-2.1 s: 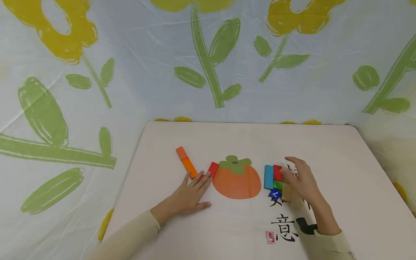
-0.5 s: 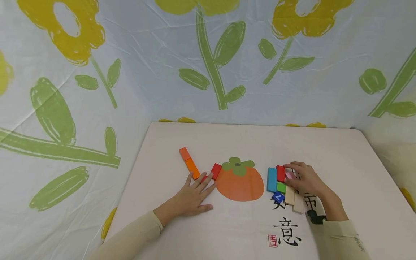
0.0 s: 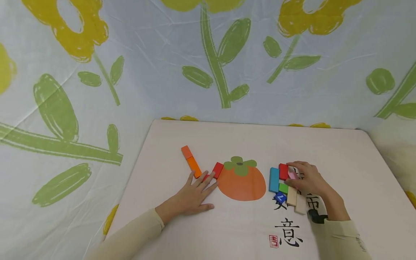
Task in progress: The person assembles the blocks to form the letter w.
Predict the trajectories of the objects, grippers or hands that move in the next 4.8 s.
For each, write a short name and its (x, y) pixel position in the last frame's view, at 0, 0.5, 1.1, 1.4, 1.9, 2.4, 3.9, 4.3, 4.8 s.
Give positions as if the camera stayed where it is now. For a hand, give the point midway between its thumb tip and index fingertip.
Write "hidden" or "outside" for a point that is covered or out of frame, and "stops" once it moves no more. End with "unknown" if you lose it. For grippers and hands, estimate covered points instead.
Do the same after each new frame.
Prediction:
red rectangular block: (283, 171) (284, 171) (285, 168) (283, 163) (269, 159) (248, 153) (224, 157) stops
right hand: (288, 173) (288, 174) (291, 169) (287, 165) (275, 161) (253, 155) (228, 159) stops

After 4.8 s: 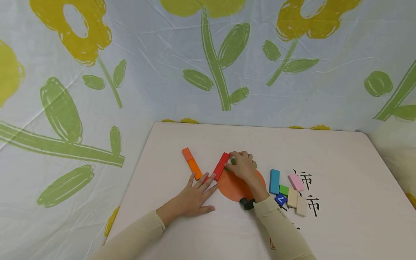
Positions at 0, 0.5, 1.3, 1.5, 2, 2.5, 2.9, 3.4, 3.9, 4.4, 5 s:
right hand: (228, 160) (228, 160) (228, 160) (228, 160) (234, 158) (262, 160) (283, 166) (301, 174) (302, 179) (299, 182) (289, 190)

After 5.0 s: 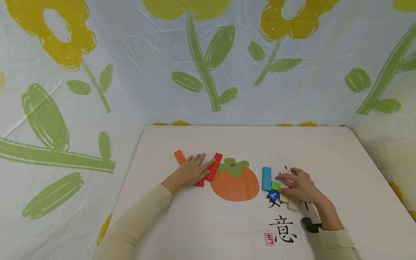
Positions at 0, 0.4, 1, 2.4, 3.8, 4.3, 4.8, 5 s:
small green square block: (276, 186) (276, 184) (276, 181) (250, 156) (225, 152) stops
right hand: (280, 186) (280, 186) (278, 184) (254, 158) (228, 153) stops

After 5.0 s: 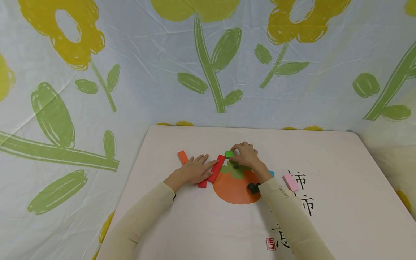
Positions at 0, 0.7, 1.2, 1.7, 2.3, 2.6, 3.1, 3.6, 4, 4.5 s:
pink rectangular block: (291, 182) (291, 182) (291, 182) (291, 182) (291, 182) (293, 182) (292, 183) (292, 182) (290, 176) (269, 165)
left hand: (215, 168) (220, 158) (225, 157) stops
right hand: (232, 155) (241, 152) (264, 162) (278, 169) (294, 178) (295, 184) (295, 185) (295, 184) (293, 177) (272, 166)

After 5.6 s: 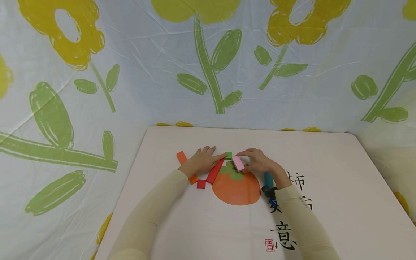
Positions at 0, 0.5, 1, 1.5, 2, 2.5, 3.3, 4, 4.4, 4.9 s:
right hand: (241, 164) (241, 165) (240, 164) (240, 164) (240, 164) (243, 161) (265, 170) (284, 187) (288, 200) (288, 202)

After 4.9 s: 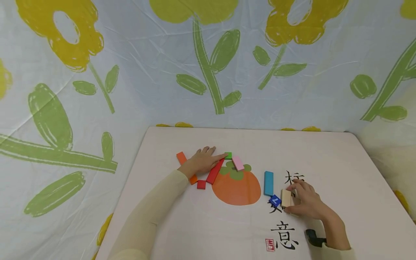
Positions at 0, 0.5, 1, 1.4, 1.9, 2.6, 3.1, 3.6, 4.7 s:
natural wood rectangular block: (287, 199) (283, 191) (263, 181) (250, 177) (247, 180) (246, 178) stops
right hand: (288, 202) (285, 194) (266, 184) (252, 179) (248, 181) stops

